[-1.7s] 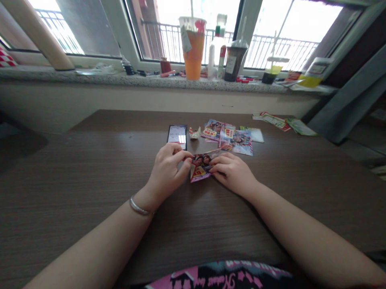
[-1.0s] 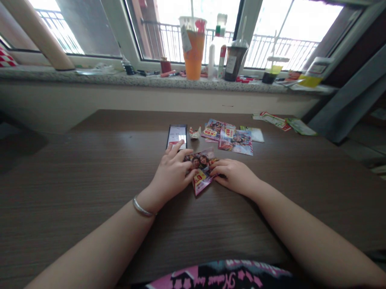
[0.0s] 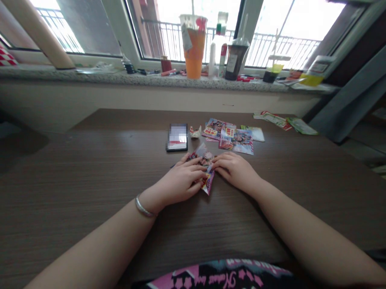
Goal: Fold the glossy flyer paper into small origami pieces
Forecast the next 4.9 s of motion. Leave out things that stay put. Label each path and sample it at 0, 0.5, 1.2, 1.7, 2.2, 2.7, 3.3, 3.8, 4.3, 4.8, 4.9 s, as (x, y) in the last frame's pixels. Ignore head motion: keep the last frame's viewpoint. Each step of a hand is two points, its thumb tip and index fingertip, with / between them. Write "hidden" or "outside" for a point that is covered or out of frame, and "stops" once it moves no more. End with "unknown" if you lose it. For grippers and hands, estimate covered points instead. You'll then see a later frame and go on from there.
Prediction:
left hand: (203, 182)/(210, 180) (203, 187)/(211, 188) (203, 191)/(214, 192) (203, 192)/(215, 193) (203, 193)/(216, 192) (205, 191)/(216, 190) (204, 188)/(212, 174) (204, 185)/(208, 167) (204, 184)/(208, 169) (203, 187)/(211, 175) (204, 188)/(211, 175)
right hand: (215, 168)/(211, 170) (216, 171)/(212, 171) (216, 174)/(212, 172) (217, 163)/(215, 161) (214, 164)/(216, 162) (214, 163)/(216, 164) (218, 160)/(220, 155) (217, 161)/(218, 163) (215, 166)/(216, 166) (214, 161)/(220, 146) (215, 160)/(218, 150)

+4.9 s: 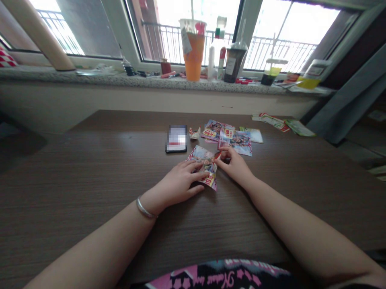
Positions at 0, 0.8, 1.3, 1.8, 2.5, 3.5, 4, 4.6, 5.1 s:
left hand: (204, 187)/(211, 175) (201, 182)/(203, 158) (204, 179)/(207, 149) (208, 192)/(209, 152) (208, 198)/(210, 153) (203, 180)/(201, 141) (205, 174)/(196, 138) (206, 177)/(198, 137) (209, 184)/(196, 139)
right hand: (215, 161)/(218, 151) (214, 165)/(215, 163) (214, 164)/(212, 163) (215, 164)/(212, 165) (214, 160)/(215, 160) (213, 165)/(216, 164) (211, 170)/(208, 165) (211, 172)/(209, 170) (208, 174)/(206, 175)

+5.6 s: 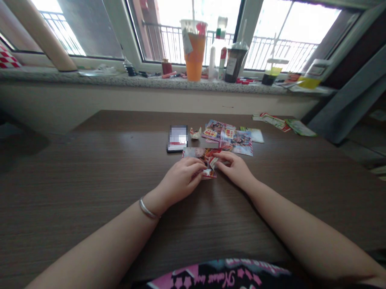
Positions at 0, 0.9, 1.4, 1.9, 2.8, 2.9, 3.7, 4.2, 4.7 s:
left hand: (204, 173)/(208, 171) (207, 184)/(210, 178) (209, 188)/(209, 172) (205, 184)/(209, 173) (204, 180)/(205, 150) (205, 180)/(204, 149) (204, 179)/(201, 143) (204, 175)/(196, 140) (205, 176)/(199, 140)
right hand: (217, 163)/(211, 156) (216, 159)/(214, 160) (215, 164)/(216, 157) (214, 167)/(214, 168) (212, 167)/(210, 167) (212, 167)/(208, 166) (214, 165)/(210, 163) (217, 167)/(212, 167) (212, 167)/(213, 166)

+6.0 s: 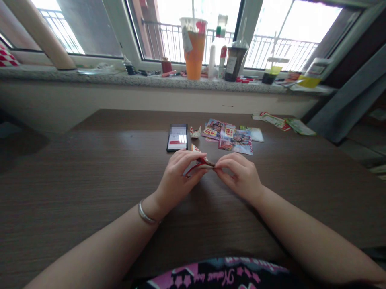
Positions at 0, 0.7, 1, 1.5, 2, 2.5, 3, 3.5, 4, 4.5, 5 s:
creased glossy flyer square: (202, 162) (205, 156) (208, 154) (207, 155) (211, 155) (212, 158) (212, 161) (211, 161) (210, 162) (210, 163) (208, 160)
left hand: (207, 170)/(207, 158) (206, 169)/(211, 166) (209, 171)/(208, 164) (207, 170)/(209, 168) (206, 170)/(207, 168) (202, 167)/(204, 166) (203, 167)/(205, 167) (206, 169)/(205, 170) (207, 171)/(208, 171) (208, 172)/(206, 175) (206, 173)/(205, 176)
right hand: (218, 169)/(216, 171) (217, 168)/(215, 169) (217, 168)/(216, 169) (218, 169)/(216, 169) (218, 168)/(216, 167) (221, 166)/(219, 163) (223, 165)/(220, 166) (220, 168)/(216, 167) (216, 169)/(214, 171) (213, 172)/(212, 173) (213, 171)/(212, 174)

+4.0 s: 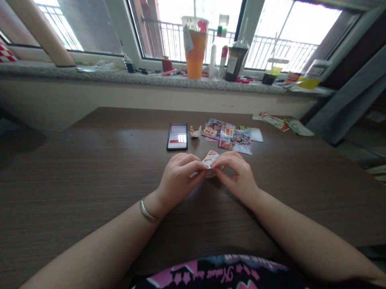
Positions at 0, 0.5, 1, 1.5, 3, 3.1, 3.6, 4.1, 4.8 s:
creased glossy flyer square: (210, 161) (210, 162) (208, 159) (207, 159) (205, 155) stops
right hand: (215, 168)/(213, 170) (212, 171)/(211, 172) (212, 170)/(211, 173) (216, 169)/(214, 170) (215, 168)/(213, 169) (214, 168)/(214, 169) (216, 166)/(214, 169) (214, 167)/(216, 165) (214, 164)/(214, 161)

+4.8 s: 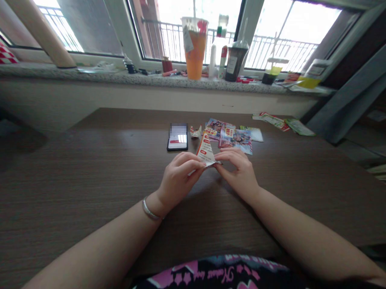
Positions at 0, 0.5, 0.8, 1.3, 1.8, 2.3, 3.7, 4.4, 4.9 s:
creased glossy flyer square: (206, 152) (208, 155) (208, 155) (209, 157) (208, 157) (208, 151) (205, 157) (202, 164) (198, 165)
left hand: (205, 168)/(205, 169) (204, 169)/(206, 170) (205, 168)/(208, 167) (208, 170)/(210, 171) (204, 167)/(204, 166) (198, 162)/(200, 161) (198, 168)/(202, 166) (194, 172)/(194, 172) (198, 180)/(210, 179)
right hand: (215, 164)/(214, 160) (215, 165)/(215, 164) (215, 165)/(215, 167) (213, 168)/(213, 170) (215, 165)/(217, 169) (218, 164)/(220, 166) (218, 165)/(211, 166) (217, 172)/(213, 170) (216, 170)/(213, 170)

